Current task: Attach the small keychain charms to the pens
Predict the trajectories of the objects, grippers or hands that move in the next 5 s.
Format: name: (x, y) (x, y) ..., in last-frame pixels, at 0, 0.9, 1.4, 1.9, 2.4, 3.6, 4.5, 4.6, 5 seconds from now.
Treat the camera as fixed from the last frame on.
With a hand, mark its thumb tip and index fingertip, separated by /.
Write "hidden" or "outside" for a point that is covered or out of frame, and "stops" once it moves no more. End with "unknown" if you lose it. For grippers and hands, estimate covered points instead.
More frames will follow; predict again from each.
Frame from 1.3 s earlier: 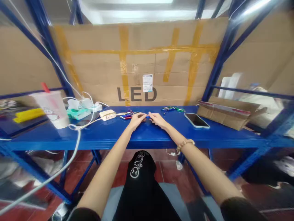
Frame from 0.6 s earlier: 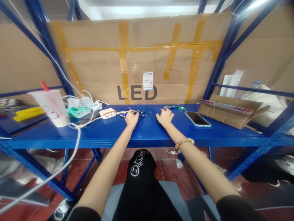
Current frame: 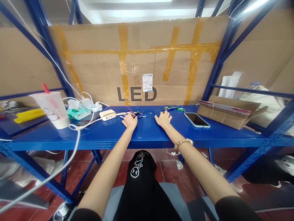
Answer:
blue pen with silver tip: (142, 116) (141, 115) (142, 114) (141, 114) (144, 115) (146, 115) (145, 116) (145, 116) (148, 116)
small keychain charm: (151, 114) (151, 114) (152, 113) (151, 113) (148, 116) (144, 116) stops
left hand: (136, 117)/(135, 116) (141, 113)/(143, 114) (141, 114)/(143, 115) (141, 114)/(144, 114) (146, 117)/(148, 114) (146, 113)/(144, 116) (143, 114)/(144, 113) (142, 113)/(143, 113) (145, 114)/(145, 115)
right hand: (156, 115)/(161, 113) (156, 116)/(158, 114) (156, 117)/(154, 113) (153, 113)/(150, 107) (148, 118)/(147, 113) (146, 117)/(143, 114) (146, 116)/(146, 121) (145, 117)/(146, 122) (146, 116)/(145, 117)

